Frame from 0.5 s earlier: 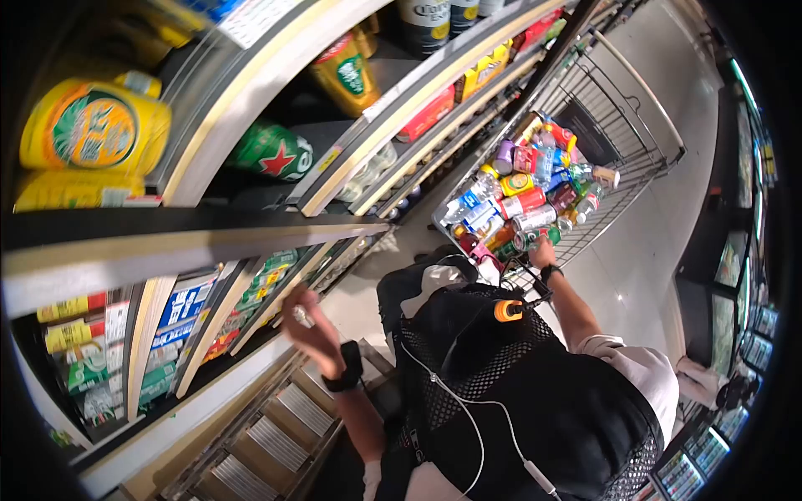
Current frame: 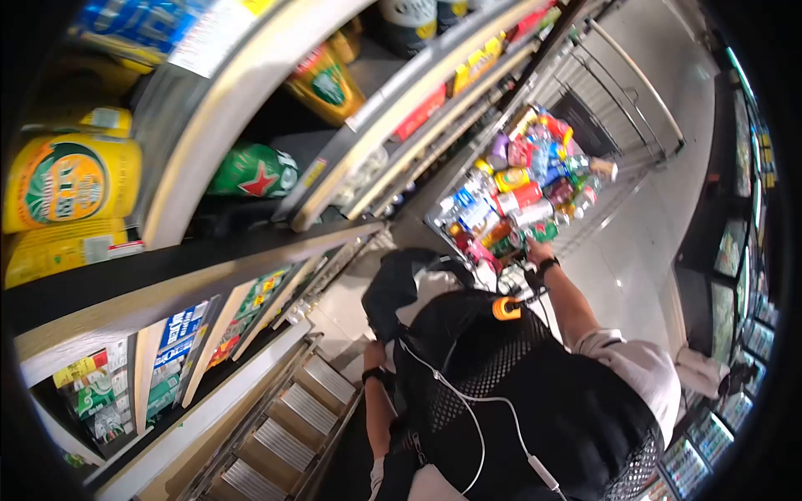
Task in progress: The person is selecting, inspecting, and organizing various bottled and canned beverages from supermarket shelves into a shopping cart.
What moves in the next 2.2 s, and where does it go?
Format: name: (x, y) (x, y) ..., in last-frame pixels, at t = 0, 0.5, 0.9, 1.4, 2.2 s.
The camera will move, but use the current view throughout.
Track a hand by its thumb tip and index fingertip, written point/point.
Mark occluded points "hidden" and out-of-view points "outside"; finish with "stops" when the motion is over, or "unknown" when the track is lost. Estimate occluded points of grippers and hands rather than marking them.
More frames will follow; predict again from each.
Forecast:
green beer can: (540, 233) (535, 240) (530, 248) (522, 262) (329, 435)
left hand: (384, 343)/(381, 342) (394, 345)/(393, 345) (389, 353)/(389, 350) (364, 349)/(366, 343) (348, 436)/(298, 411)
right hand: (523, 234)/(529, 241) (531, 226)/(522, 232) (535, 218)/(525, 220) (526, 288)/(538, 262) (354, 451)/(322, 416)

